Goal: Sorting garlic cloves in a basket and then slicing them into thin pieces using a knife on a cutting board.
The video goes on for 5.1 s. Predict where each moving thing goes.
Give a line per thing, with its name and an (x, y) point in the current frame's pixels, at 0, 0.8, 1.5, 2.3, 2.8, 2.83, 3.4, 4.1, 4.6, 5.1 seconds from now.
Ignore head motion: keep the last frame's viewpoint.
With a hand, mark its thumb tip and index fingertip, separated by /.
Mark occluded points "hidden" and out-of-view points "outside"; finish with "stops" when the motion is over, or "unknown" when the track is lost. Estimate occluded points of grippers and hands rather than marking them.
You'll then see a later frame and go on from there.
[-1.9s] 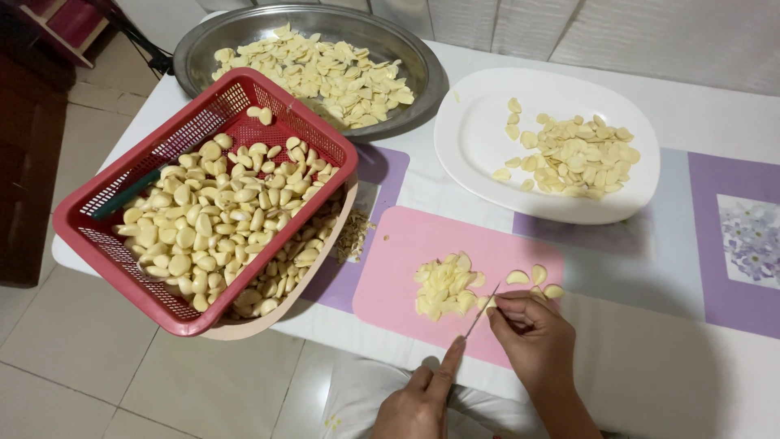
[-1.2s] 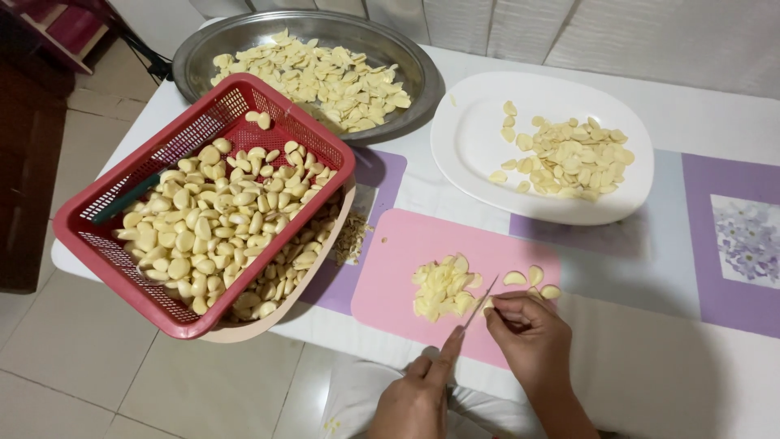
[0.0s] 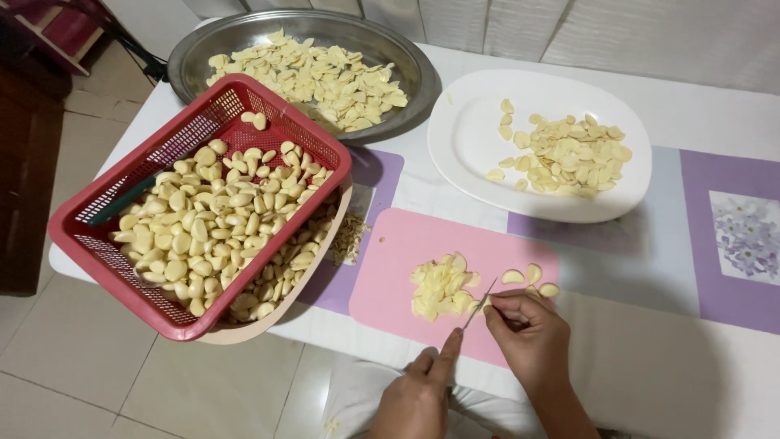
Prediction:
small knife with teal handle: (474, 313) (475, 316) (467, 328) (472, 322) (477, 317) (475, 321) (470, 331) (481, 312) (475, 320) (471, 331)
left hand: (436, 385)/(452, 330) (439, 395)/(455, 334) (429, 401)/(445, 340) (437, 398)/(453, 343) (443, 388)/(456, 333) (437, 392)/(453, 336) (434, 407)/(450, 350) (447, 386)/(461, 331) (438, 397)/(452, 340) (435, 408)/(451, 355)

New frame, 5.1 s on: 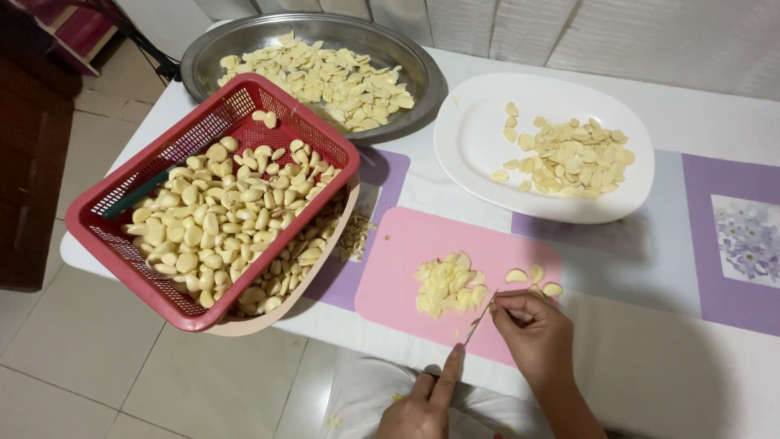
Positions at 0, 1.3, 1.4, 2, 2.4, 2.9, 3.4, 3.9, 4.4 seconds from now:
small knife with teal handle: (474, 327) (478, 322) (476, 324) (483, 312) (473, 318) (465, 346) (461, 320) (421, 303) (472, 320)
peeled garlic clove: (516, 274) (516, 274) (516, 274) (516, 274) (516, 274) (516, 274) (510, 283) (475, 273) (498, 306)
left hand: (438, 402)/(454, 350) (442, 398)/(458, 341) (440, 398)/(457, 345) (450, 383)/(463, 328) (437, 379)/(450, 331) (428, 374)/(452, 352) (432, 368)/(450, 329) (407, 361)/(410, 318) (448, 383)/(454, 337)
right hand: (495, 312)/(496, 307) (494, 314)/(494, 309) (494, 314)/(494, 309) (495, 311)/(494, 307) (485, 323)/(491, 314) (576, 205)/(579, 181) (515, 296)/(509, 279) (478, 288)/(479, 268) (495, 322)/(501, 301)

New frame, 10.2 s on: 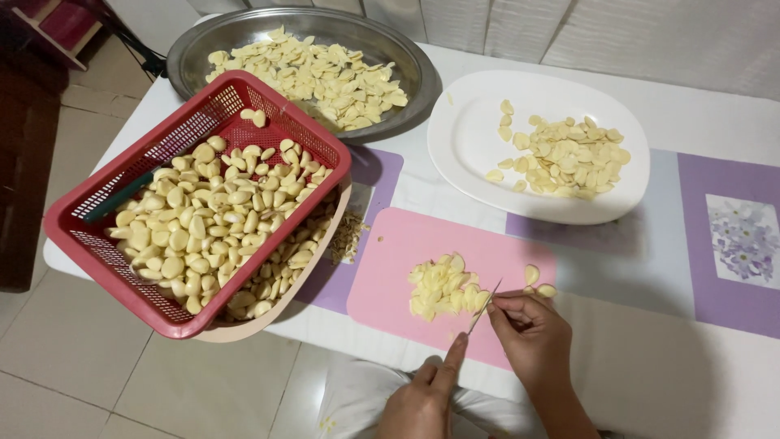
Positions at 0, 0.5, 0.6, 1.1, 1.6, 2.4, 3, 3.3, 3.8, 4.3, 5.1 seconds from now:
left hand: (444, 394)/(458, 336) (448, 379)/(464, 325) (443, 386)/(459, 333) (440, 401)/(454, 342) (442, 395)/(457, 336) (442, 396)/(454, 340) (442, 400)/(453, 346) (449, 389)/(459, 332) (444, 391)/(451, 337) (442, 403)/(455, 345) (460, 371)/(468, 322)

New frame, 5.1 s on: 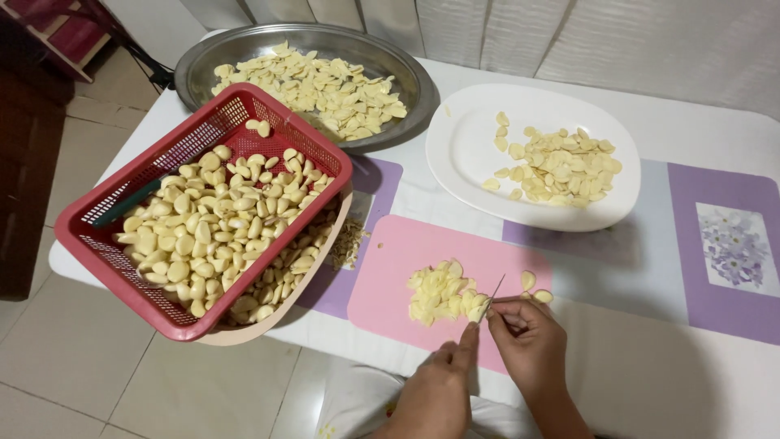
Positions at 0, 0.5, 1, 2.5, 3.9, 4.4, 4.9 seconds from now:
small knife with teal handle: (485, 310) (473, 328) (467, 327) (467, 328) (477, 323) (485, 311) (478, 319)
peeled garlic clove: (489, 310) (490, 311) (511, 299) hidden hidden hidden hidden
peeled garlic clove: (528, 280) (528, 280) (528, 280) (495, 310) stops
left hand: (459, 376)/(468, 327) (431, 402)/(449, 340) (421, 382)/(441, 335) (441, 387)/(445, 348) (439, 388)/(459, 339) (454, 374)/(466, 327) (444, 376)/(457, 335)
right hand: (491, 319)/(492, 315) (489, 323)/(491, 309) (507, 306)/(517, 291) (495, 326)/(497, 304) (491, 326)/(495, 316) stops

